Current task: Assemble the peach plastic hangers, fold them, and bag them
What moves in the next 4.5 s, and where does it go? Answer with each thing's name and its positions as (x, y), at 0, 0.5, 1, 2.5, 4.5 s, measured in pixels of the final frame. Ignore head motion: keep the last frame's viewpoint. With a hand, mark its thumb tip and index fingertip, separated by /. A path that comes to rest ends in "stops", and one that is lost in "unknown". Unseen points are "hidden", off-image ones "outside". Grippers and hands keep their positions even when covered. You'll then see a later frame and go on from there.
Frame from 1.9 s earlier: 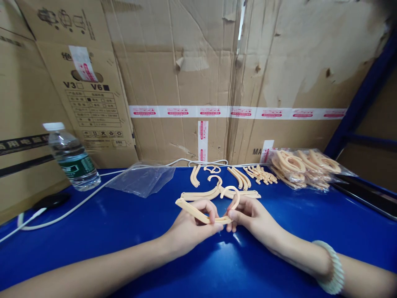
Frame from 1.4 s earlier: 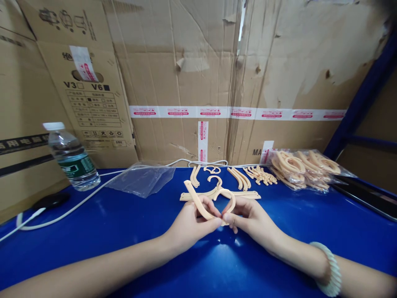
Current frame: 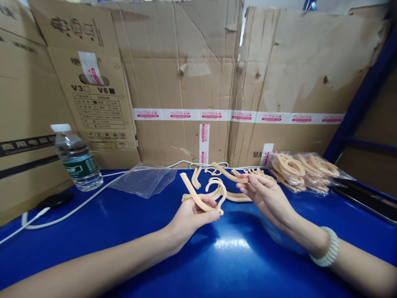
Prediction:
peach hanger hook: (218, 188) (207, 198) (211, 202) (217, 179) (215, 180)
peach hanger arm: (230, 175) (237, 180) (238, 192) (238, 198) (239, 194)
left hand: (223, 215)/(215, 205) (224, 215)/(214, 206) (225, 220)/(218, 212) (195, 191)/(190, 189) (194, 198)/(194, 199)
right hand: (249, 176)/(243, 177) (232, 203)/(231, 187) (226, 216)/(225, 208) (254, 199)/(257, 200) unknown

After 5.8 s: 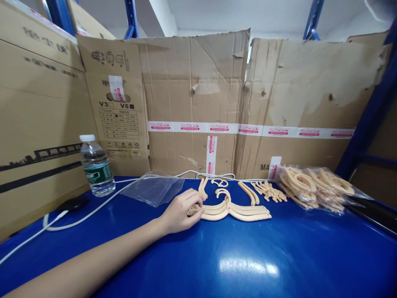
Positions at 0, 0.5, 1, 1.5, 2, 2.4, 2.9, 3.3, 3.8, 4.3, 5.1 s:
peach hanger arm: (200, 186) (200, 186) (199, 188) (197, 188) (194, 186) (209, 184) (219, 205) (210, 213) (210, 219) (210, 219) (211, 211)
peach hanger hook: (222, 183) (222, 183) (222, 183) (220, 181) (219, 176) (241, 185) (238, 188) (236, 199) (234, 203) (234, 203) (237, 205)
left hand: (201, 209)/(202, 211) (198, 201)/(205, 194) (190, 199)/(203, 198) (188, 197)/(199, 198) (192, 196)/(197, 200) (205, 194)/(211, 198) (228, 227)/(216, 203) (227, 228)/(213, 227) (227, 226)/(214, 233) (229, 232)/(214, 234) (229, 229)/(216, 221)

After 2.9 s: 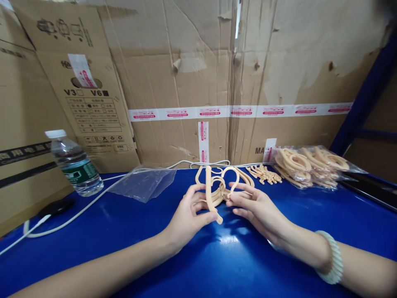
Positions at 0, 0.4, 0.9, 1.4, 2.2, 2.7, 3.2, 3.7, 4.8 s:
peach hanger arm: (209, 196) (199, 206) (199, 212) (198, 212) (200, 203) (199, 202) (199, 200) (199, 200) (203, 206)
peach hanger hook: (231, 175) (229, 187) (227, 191) (227, 192) (230, 193) (221, 191) (220, 189) (219, 189) (212, 206)
peach hanger arm: (243, 176) (243, 176) (243, 176) (243, 176) (243, 176) (243, 176) (244, 175) (242, 159) (240, 199)
left hand: (221, 216)/(209, 193) (220, 218)/(206, 217) (220, 216)/(207, 224) (222, 221)/(207, 225) (222, 218)/(209, 211) (224, 221)/(210, 208) (225, 217)/(208, 205) (224, 217)/(209, 206) (226, 231)/(214, 215)
right hand: (230, 196)/(231, 189) (225, 209)/(226, 210) (223, 211)/(224, 212) (222, 216)/(226, 217) (220, 215)/(226, 216) (228, 193)/(225, 198) (252, 186)/(244, 189) (258, 156)/(253, 154) (230, 223)/(228, 214)

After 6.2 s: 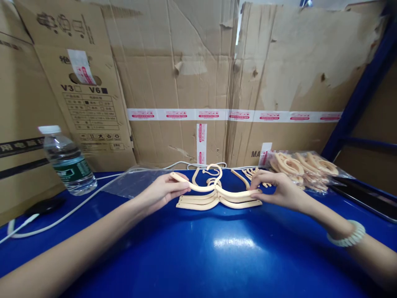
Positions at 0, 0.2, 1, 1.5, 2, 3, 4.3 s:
peach hanger arm: (194, 187) (196, 199) (202, 195) (202, 192) (203, 191) (204, 191) (199, 192)
peach hanger hook: (215, 170) (218, 176) (215, 178) stops
left hand: (192, 186)/(189, 183) (189, 198)/(186, 196) (189, 205)/(187, 209) (189, 203)/(186, 207) (189, 203)/(190, 205) (191, 204)/(194, 204) (182, 196)/(187, 199)
right hand: (250, 195)/(252, 195) (252, 201)/(255, 202) (250, 208)/(254, 208) (248, 202)/(245, 196) (252, 200)/(248, 190) (248, 202)/(243, 192) (239, 223)/(231, 224)

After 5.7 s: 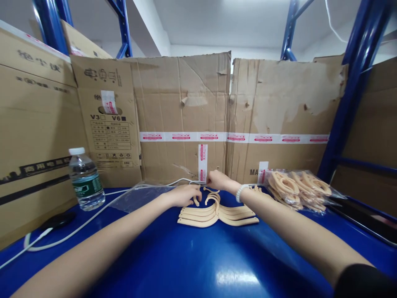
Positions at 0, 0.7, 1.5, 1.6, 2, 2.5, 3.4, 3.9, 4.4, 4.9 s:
peach hanger arm: (195, 197) (202, 189) (208, 212) (205, 214) (201, 216) (204, 221) (202, 218) (202, 219) (200, 226) (203, 230)
peach hanger hook: (211, 189) (224, 173) (224, 208) (222, 209) (213, 222) (227, 224) (230, 215) (233, 203) (224, 210) (227, 211)
left hand: (193, 202)/(200, 202) (202, 196)/(207, 198) (214, 225)/(206, 207) (214, 225)/(210, 209) (218, 230)/(211, 216) (219, 236)/(213, 226) (216, 231)/(209, 226) (216, 232)/(209, 226) (215, 232)/(211, 234) (218, 237)/(211, 237)
right hand: (204, 185)/(205, 182) (218, 178)/(221, 177) (225, 218)/(228, 220) (226, 220)/(230, 220) (225, 221)/(228, 223) (220, 229)/(222, 232) (229, 211)/(235, 226) (227, 217)/(231, 220) (222, 228)/(223, 231) (221, 229)/(227, 234)

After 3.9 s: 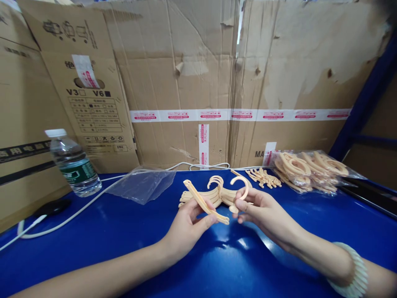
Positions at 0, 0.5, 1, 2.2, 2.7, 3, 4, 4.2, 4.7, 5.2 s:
peach hanger arm: (203, 204) (202, 212) (206, 216) (199, 203) (198, 202) (197, 201) (200, 205) (200, 205) (201, 204) (189, 191)
peach hanger hook: (241, 187) (230, 195) (233, 195) (220, 189) (219, 189) (218, 188) (211, 204) (213, 207) (215, 202) (208, 179)
peach hanger arm: (243, 176) (243, 176) (243, 176) (243, 177) (250, 170) (235, 166) (236, 195) (236, 196) (239, 200) (245, 199)
left hand: (220, 217)/(211, 210) (220, 217)/(214, 220) (222, 223)/(215, 222) (225, 218)/(210, 206) (225, 216)/(209, 207) (224, 215)/(209, 207) (225, 227)/(214, 215) (225, 229)/(216, 219) (222, 227)/(212, 215) (214, 207)/(201, 199)
right hand: (233, 202)/(237, 204) (228, 214)/(227, 216) (226, 214)/(232, 218) (258, 180)/(245, 184) (251, 175)/(250, 179) (258, 165)/(253, 164) (228, 217)/(225, 205) (228, 220)/(225, 210) (225, 229)/(227, 222) (234, 208)/(239, 204)

